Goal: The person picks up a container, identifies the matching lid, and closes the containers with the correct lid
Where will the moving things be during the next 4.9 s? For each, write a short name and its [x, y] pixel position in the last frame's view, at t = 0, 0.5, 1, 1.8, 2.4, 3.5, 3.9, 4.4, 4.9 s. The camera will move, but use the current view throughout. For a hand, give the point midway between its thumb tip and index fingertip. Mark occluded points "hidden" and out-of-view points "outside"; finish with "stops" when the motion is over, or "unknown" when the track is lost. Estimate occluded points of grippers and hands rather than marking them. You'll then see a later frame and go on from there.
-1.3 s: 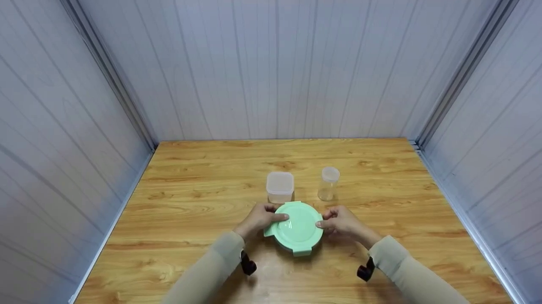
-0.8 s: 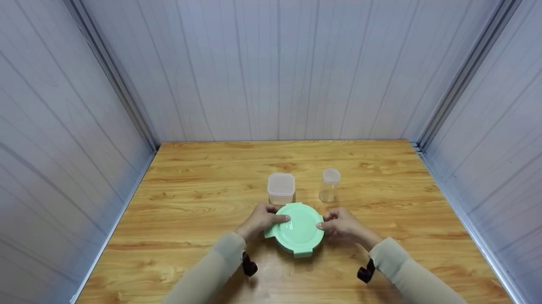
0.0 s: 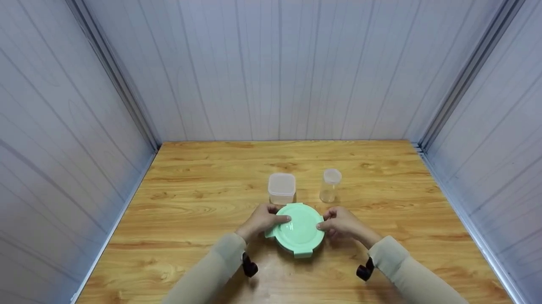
left hand: [286, 215] [283, 212] [279, 219] [276, 216] [271, 220] [274, 223] stops
right hand: [316, 223] [312, 210] [301, 205] [295, 208] stops

